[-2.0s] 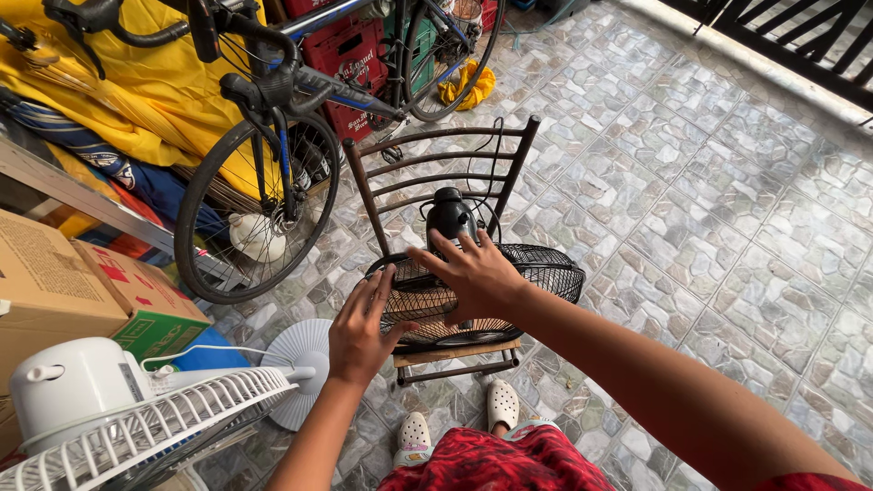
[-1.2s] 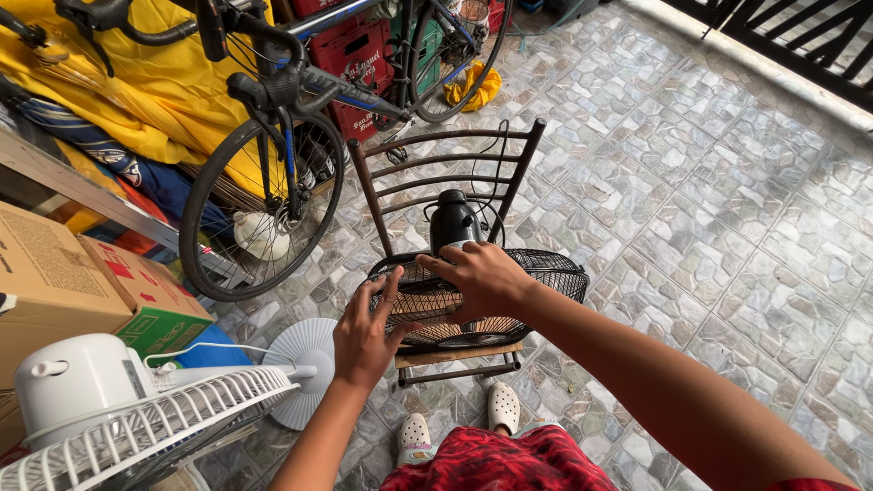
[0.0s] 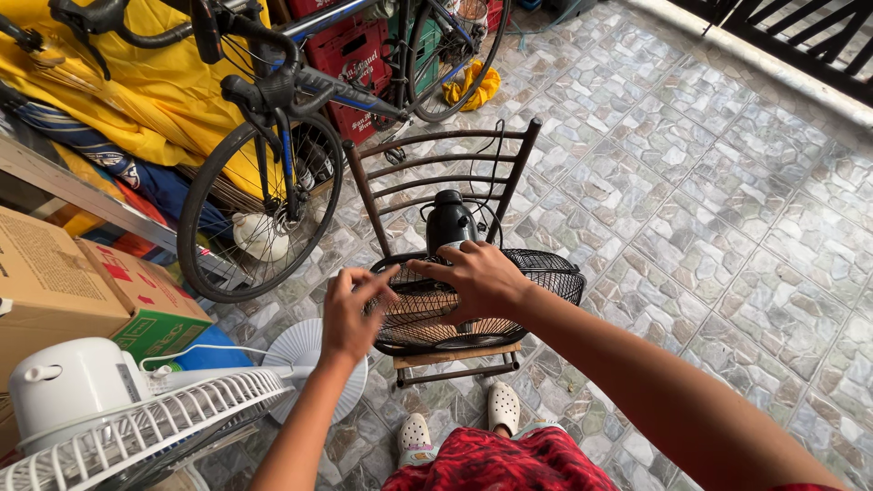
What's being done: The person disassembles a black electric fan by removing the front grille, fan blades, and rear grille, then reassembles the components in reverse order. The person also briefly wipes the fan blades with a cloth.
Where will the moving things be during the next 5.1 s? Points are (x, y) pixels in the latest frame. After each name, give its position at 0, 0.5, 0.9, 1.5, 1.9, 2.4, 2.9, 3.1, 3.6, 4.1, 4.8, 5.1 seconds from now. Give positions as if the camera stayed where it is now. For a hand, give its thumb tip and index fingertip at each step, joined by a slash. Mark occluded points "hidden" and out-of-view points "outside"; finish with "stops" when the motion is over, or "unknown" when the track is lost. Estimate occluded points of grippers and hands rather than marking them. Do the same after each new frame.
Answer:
black wire front fan grille: (475, 312) (472, 311) (474, 309) (471, 311) (472, 310) (469, 308) (466, 308) (468, 307) (468, 300) (465, 298) stops
left hand: (398, 298)/(390, 265) (398, 230)/(405, 253) (403, 225)/(406, 254) (419, 225)/(419, 257) (373, 210)/(417, 233) (431, 337)/(436, 224) (430, 328)/(430, 240) (427, 327)/(437, 244) (468, 320)/(477, 242) (467, 324)/(484, 239) (502, 316)/(534, 251) (502, 316)/(538, 250)
right hand: (442, 329)/(409, 262) (448, 322)/(407, 263) (444, 324)/(407, 264) (444, 323)/(413, 266) (443, 328)/(411, 264) (431, 336)/(425, 252) (495, 333)/(467, 245) (492, 322)/(479, 246) (506, 335)/(494, 247) (534, 318)/(548, 256) (526, 317)/(561, 294) (546, 298)/(547, 297)

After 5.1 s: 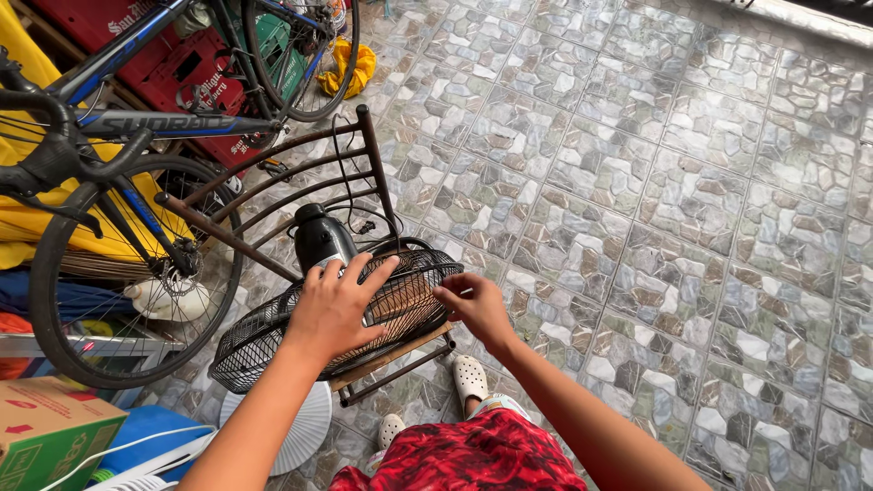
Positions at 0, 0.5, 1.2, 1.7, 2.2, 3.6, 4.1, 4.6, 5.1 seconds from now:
black wire front fan grille: (341, 327) (340, 325) (339, 326) (338, 326) (334, 329) (337, 322) (322, 342) (338, 360) (321, 366)
left hand: (386, 331)/(396, 253) (378, 341)/(400, 253) (380, 332)/(399, 258) (383, 330)/(400, 259) (381, 329)/(398, 261) (384, 329)/(394, 257) (384, 331)/(348, 264) (289, 376)/(204, 353) (244, 397)/(202, 365)
right hand: (436, 291)/(442, 286) (435, 283)/(444, 286) (432, 286)/(446, 288) (414, 260)/(430, 264) (424, 338)/(433, 230) (424, 325)/(422, 241) (399, 335)/(382, 254) (353, 379)/(316, 290) (300, 396)/(236, 341)

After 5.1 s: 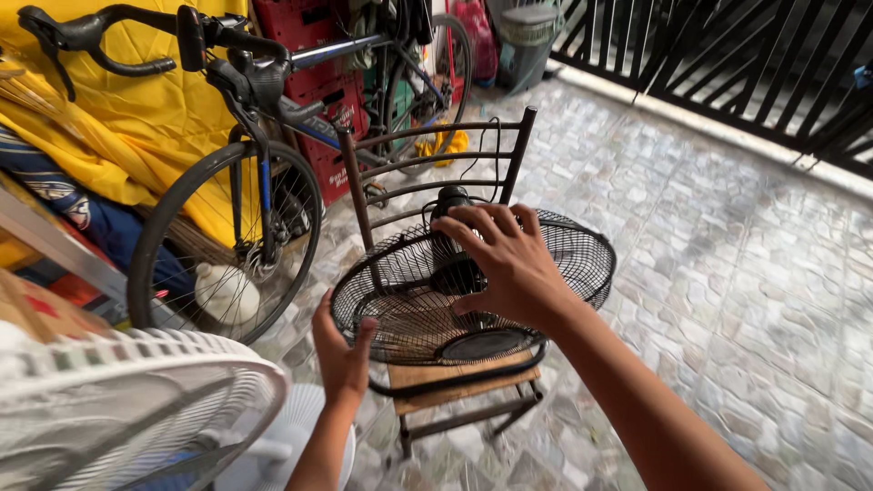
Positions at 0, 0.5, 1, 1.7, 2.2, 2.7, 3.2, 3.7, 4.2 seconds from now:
black wire front fan grille: (473, 300) (479, 323) (476, 322) (471, 298) (465, 302) (470, 306) (467, 303) (460, 253) (451, 254)
left hand: (373, 322)/(327, 291) (373, 306)/(343, 285) (374, 290)/(344, 277) (359, 315)/(336, 293) (397, 332)/(342, 306) (400, 335)/(346, 305) (392, 339)/(349, 313) (440, 343)/(391, 325) (432, 335)/(387, 329)
right hand: (458, 315)/(437, 218) (443, 312)/(446, 213) (412, 322)/(366, 256) (383, 316)/(353, 247) (381, 313)/(348, 254) (389, 313)/(357, 254) (435, 332)/(450, 308) (554, 310)/(566, 287) (542, 309)/(570, 290)

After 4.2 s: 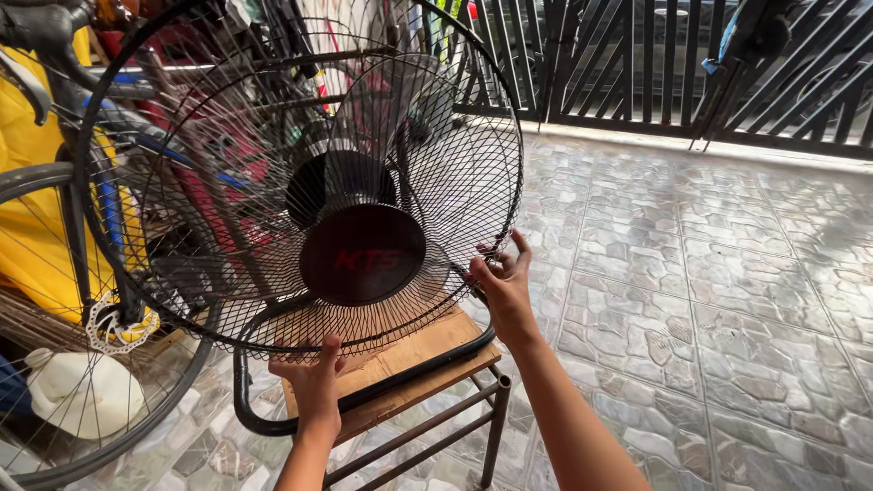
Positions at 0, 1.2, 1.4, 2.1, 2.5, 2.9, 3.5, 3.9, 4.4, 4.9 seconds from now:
black wire front fan grille: (327, 191) (337, 191) (341, 190) (349, 190) (352, 190) (330, 190) (229, 41) (229, 41) (229, 41) hidden
left hand: (334, 337)/(278, 358) (292, 349)/(261, 338) (287, 347)/(263, 336) (286, 346)/(266, 336) (182, 312)/(140, 297) (157, 294)/(171, 279) (84, 309)/(125, 311) unknown
right hand: (479, 262)/(510, 237) (438, 312)/(452, 278) (425, 317)/(441, 293) (429, 319)/(447, 294) (477, 262)/(521, 247) (235, 318)/(222, 262) outside unknown

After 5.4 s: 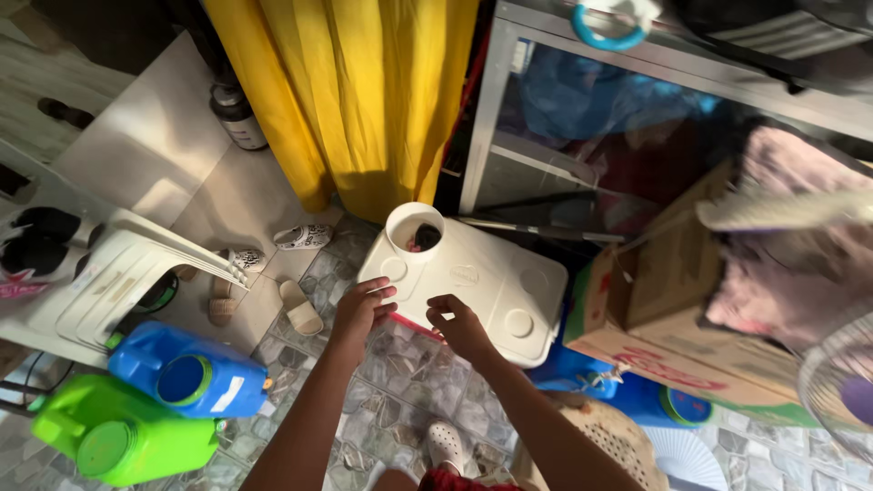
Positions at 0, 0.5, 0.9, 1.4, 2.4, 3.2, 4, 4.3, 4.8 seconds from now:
tan, black and pink cloth: (424, 239) (424, 239) (412, 227) (408, 241) (416, 240) (417, 218) (418, 231) (416, 226) (418, 207)
left hand: (379, 297)/(388, 284) (377, 265)/(384, 259) (388, 271)/(393, 266) (397, 258)/(404, 272) (404, 245)/(407, 268) (436, 235)/(439, 236) (427, 227)/(426, 240) (425, 220)/(423, 238) (436, 205)/(430, 223)
right hand: (430, 311)/(430, 303) (449, 279)/(446, 276) (418, 271)/(422, 266) (409, 263)/(406, 272) (428, 263)/(410, 270) (416, 238)/(401, 255) (393, 271)/(403, 270) (389, 269)/(401, 259) (408, 244)/(401, 249)

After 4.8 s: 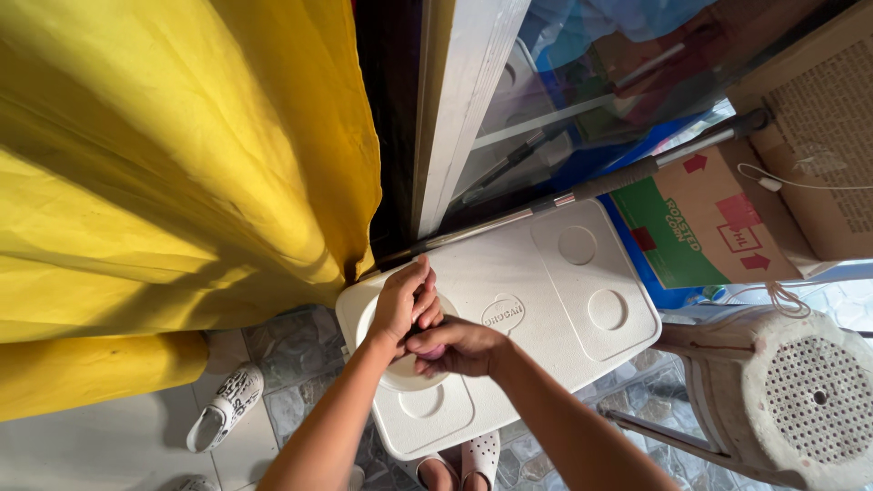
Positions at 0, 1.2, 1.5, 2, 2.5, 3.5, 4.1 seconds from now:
tan, black and pink cloth: (428, 346) (415, 326) (414, 331) (413, 336) (453, 362) (784, 401) outside
left hand: (422, 255)/(427, 288) (369, 285)/(387, 288) (365, 292)/(384, 302) (377, 286)/(389, 297) (435, 259)/(458, 249) (816, 282)/(775, 287) outside
right hand: (413, 340)/(402, 342) (414, 324)/(423, 319) (426, 322)/(428, 323) (406, 365)/(429, 320) (468, 317)/(438, 324) outside/(868, 370) outside

